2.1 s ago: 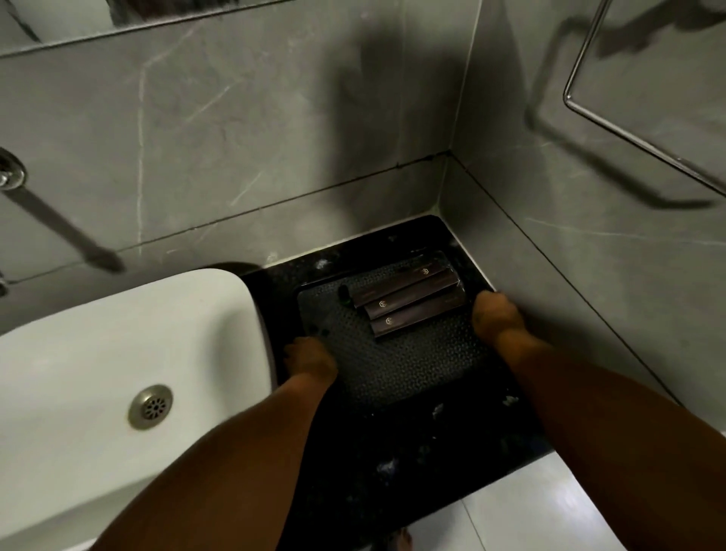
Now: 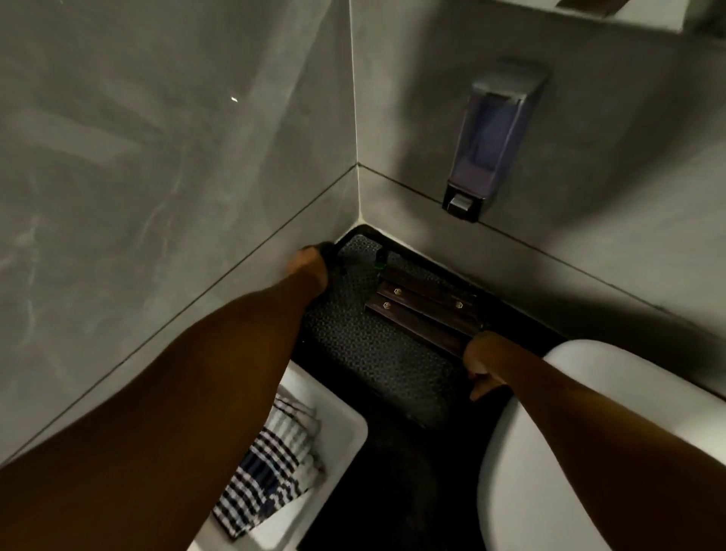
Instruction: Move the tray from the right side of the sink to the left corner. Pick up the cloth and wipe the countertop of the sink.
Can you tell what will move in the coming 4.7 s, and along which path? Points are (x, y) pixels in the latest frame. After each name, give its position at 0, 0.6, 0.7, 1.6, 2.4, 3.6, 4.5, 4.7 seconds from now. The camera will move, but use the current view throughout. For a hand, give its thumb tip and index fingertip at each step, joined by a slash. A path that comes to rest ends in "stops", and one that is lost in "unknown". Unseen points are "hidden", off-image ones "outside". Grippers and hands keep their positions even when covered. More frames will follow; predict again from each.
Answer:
black and white checkered cloth: (263, 464) (263, 464) (263, 464) (300, 438) outside outside outside outside
left hand: (326, 253)/(321, 250) (314, 291)/(315, 272) (288, 330)/(289, 323) (272, 447)/(298, 414) outside outside outside outside
right hand: (471, 368)/(469, 360) (394, 350)/(408, 335) (314, 390)/(331, 376) (323, 443)/(330, 415) outside outside outside outside

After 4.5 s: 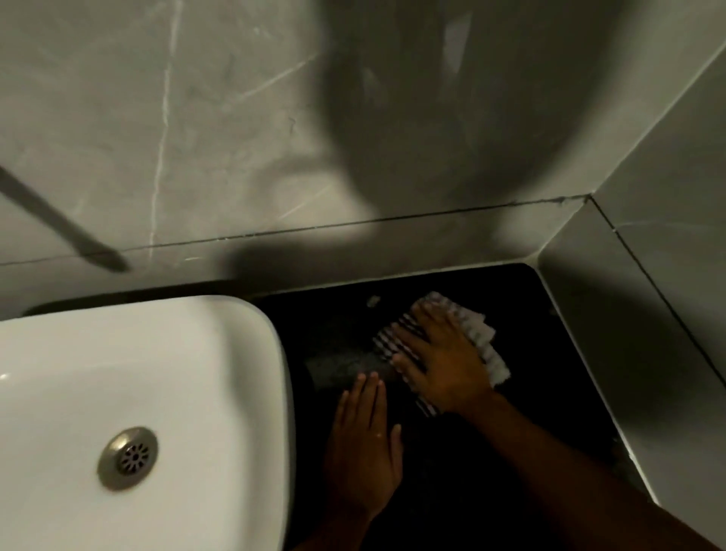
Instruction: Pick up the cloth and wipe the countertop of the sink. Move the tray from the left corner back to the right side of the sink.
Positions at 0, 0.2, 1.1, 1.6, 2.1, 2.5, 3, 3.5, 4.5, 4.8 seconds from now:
black and white checkered cloth: (442, 350) (433, 322) (553, 457) outside (527, 527) (475, 496) (485, 518) (158, 479) outside outside
left hand: (395, 431)/(380, 392) (396, 432)/(381, 391) (391, 418)/(375, 377) (395, 422)/(375, 382) (389, 426)/(372, 385) (385, 425)/(371, 386) (455, 487)/(431, 470) (60, 436)/(57, 409) outside outside
right hand: (401, 354)/(401, 329) (389, 322)/(390, 305) (501, 427)/(521, 398) outside/(545, 511) (468, 510)/(489, 461) (421, 485)/(439, 436) (479, 504)/(500, 497) (139, 461)/(166, 435) outside outside

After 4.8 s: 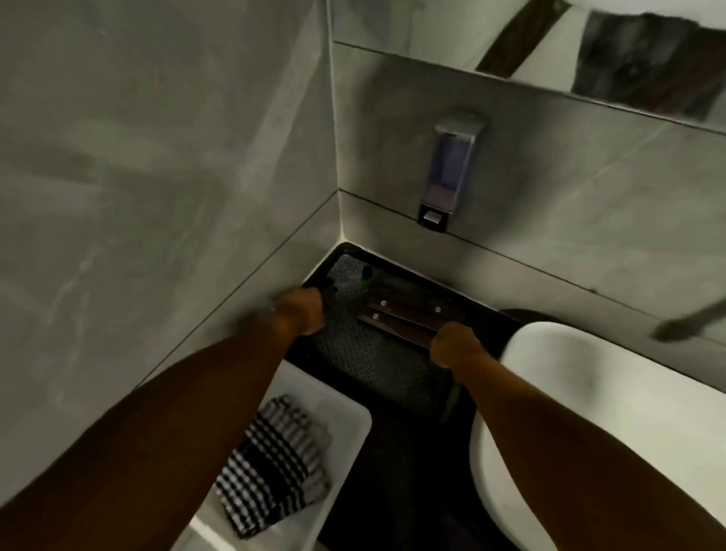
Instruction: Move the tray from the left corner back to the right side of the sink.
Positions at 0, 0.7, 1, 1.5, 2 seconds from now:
black textured tray with brown packets: (386, 334) (386, 325) (413, 324) (649, 442) outside
left hand: (321, 315)/(311, 305) (308, 286)/(307, 277) (318, 297)/(307, 294) (545, 433)/(520, 413) outside
right hand: (436, 343)/(443, 343) (457, 359)/(458, 364) (510, 365)/(513, 366) outside outside

